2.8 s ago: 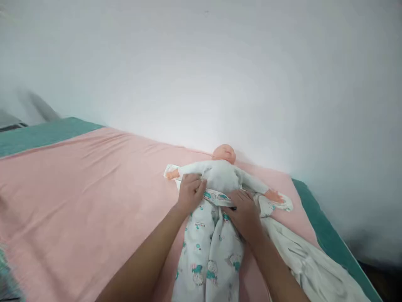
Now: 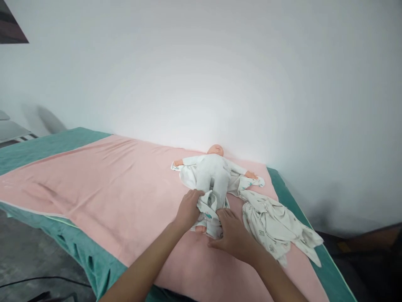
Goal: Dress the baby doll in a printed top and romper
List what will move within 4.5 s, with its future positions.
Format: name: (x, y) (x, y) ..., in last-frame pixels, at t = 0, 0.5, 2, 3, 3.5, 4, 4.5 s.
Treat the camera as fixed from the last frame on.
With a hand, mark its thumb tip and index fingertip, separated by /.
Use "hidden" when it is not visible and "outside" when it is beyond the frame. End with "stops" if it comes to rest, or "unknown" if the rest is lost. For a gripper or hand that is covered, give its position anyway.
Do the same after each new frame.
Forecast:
baby doll: (214, 169) (214, 169) (214, 169) (214, 169) (216, 172) (179, 156) (163, 159)
white baby pants with teal print: (210, 213) (208, 230) (208, 228) (186, 213) (192, 225) stops
left hand: (195, 205)/(204, 195) (197, 226)/(198, 222) unknown

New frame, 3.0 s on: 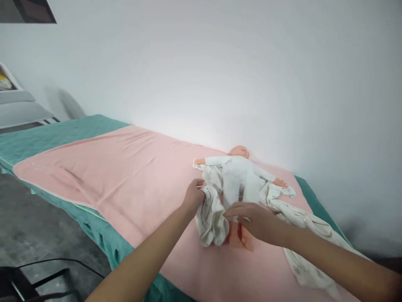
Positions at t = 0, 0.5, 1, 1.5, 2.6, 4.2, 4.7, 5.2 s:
baby doll: (239, 175) (242, 176) (209, 156) (186, 156) (191, 160) stops
white baby pants with teal print: (212, 218) (219, 233) (219, 233) (219, 233) (194, 207) (251, 213) (282, 255) (274, 225)
white baby shirt: (267, 193) (267, 193) (267, 193) (267, 193) (220, 179) hidden hidden hidden
left hand: (207, 191)/(206, 181) (237, 180)/(231, 176) (201, 156)/(203, 155) (173, 155)/(177, 158) (178, 213)/(178, 210) (291, 208)/(311, 199) (248, 185)/(261, 181) (287, 244)/(292, 192)
right hand: (241, 213)/(226, 212) (243, 154)/(248, 154) unknown

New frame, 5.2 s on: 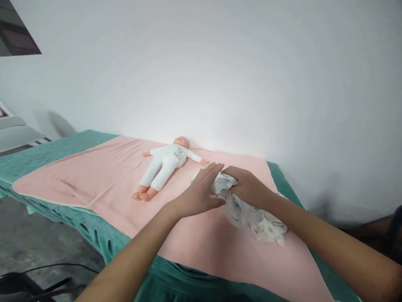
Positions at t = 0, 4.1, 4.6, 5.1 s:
cream printed baby top: (267, 225) (267, 225) (267, 225) (267, 210)
cream printed baby romper: hidden (287, 206) (287, 206) (276, 200)
left hand: (222, 199)/(224, 164) (212, 264)/(212, 275) unknown

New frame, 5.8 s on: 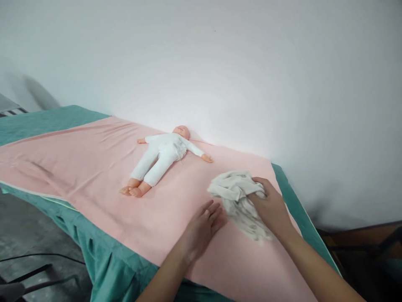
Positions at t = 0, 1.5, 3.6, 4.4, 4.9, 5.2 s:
cream printed baby top: (239, 204) (244, 242) (192, 220) stops
cream printed baby romper: (241, 187) (303, 196) (290, 223) (291, 222) (291, 222) (295, 223)
left hand: (208, 210)/(214, 201) (226, 228)/(227, 228) (228, 223)/(230, 220) (227, 224)/(229, 221) (228, 223)/(229, 220) (226, 255)/(238, 250)
right hand: (248, 189)/(250, 180) (348, 204)/(331, 188) (285, 202)/(279, 197) unknown

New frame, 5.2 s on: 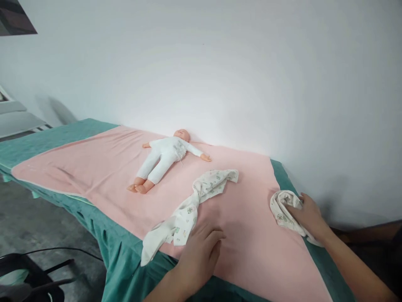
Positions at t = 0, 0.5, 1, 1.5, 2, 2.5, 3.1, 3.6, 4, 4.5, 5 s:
cream printed baby top: (188, 211) (192, 199) (195, 221) (224, 228) (236, 178) (219, 223) (214, 214) (219, 188) stops
cream printed baby romper: (290, 214) (299, 217) stops
left hand: (216, 238)/(227, 233) (187, 212)/(186, 203) (206, 197)/(212, 190) (211, 150)/(217, 151) (190, 148)/(193, 149) (203, 193)/(210, 189) (208, 185)/(206, 174) (212, 167)/(210, 161) (212, 168)/(209, 162) (212, 180)/(208, 171) (209, 187)/(208, 177)
right hand: (285, 200)/(299, 191) (200, 193)/(201, 195) (206, 173)/(208, 176) (235, 158)/(226, 157) (306, 169)/(292, 170) (236, 200)/(230, 197) (226, 188)/(232, 183) (230, 170)/(236, 166) (227, 173)/(228, 166) (221, 182)/(229, 174) (232, 213)/(230, 201)

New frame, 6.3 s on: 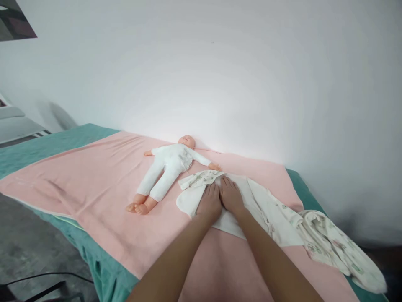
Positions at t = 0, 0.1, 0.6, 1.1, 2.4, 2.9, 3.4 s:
baby doll: (173, 159) (173, 159) (173, 159) (173, 159) (173, 159) (175, 158) (183, 157)
left hand: (218, 197)/(219, 185) (219, 193)/(220, 182) (221, 184)/(220, 175) (230, 186)/(226, 176) (220, 180)/(220, 175) (159, 153)/(164, 163) (165, 152)/(174, 159)
right hand: (221, 186)/(222, 178) (223, 187)/(225, 179) (234, 186)/(242, 180) (233, 188)/(242, 180) (224, 184)/(229, 177) (191, 144)/(197, 147) (197, 134)/(202, 139)

